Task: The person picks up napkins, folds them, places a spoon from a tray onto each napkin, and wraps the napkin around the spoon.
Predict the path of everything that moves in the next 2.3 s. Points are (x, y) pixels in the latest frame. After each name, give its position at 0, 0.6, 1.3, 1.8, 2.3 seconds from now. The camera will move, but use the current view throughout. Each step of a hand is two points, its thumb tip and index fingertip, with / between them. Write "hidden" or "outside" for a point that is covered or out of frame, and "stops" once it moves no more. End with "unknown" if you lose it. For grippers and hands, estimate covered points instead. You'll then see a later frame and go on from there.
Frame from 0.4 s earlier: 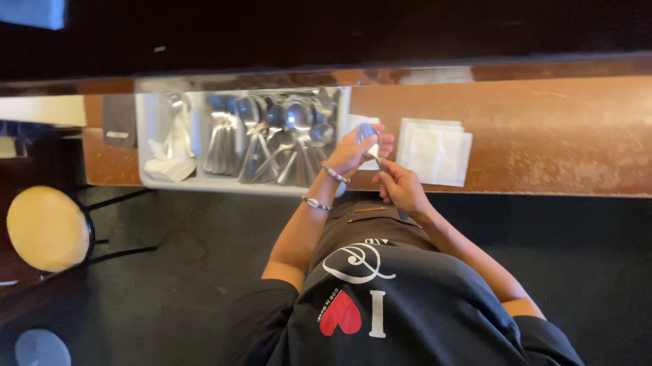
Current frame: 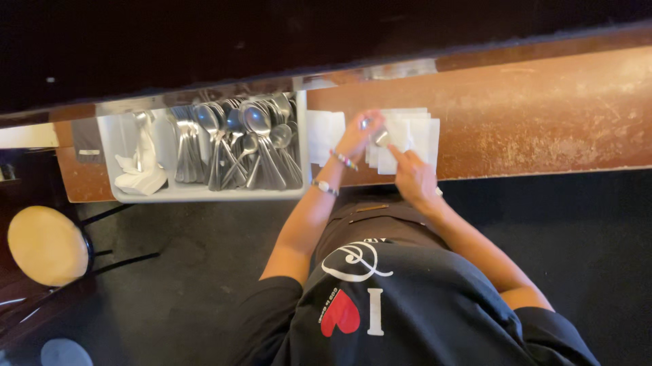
metal spoon and fork set: (403, 160) (410, 164) (411, 162) (414, 161) (381, 164)
white paper napkins: (407, 139) (407, 139) (389, 137) (390, 143) (337, 203)
left hand: (376, 124)/(378, 115) (367, 129)/(368, 117) (381, 139)/(384, 131) (389, 132)/(383, 124) (375, 124)/(371, 112)
right hand: (400, 163)/(390, 147) (409, 170)/(397, 157) (410, 169)/(398, 156) (411, 164)/(409, 155) (380, 165)/(382, 163)

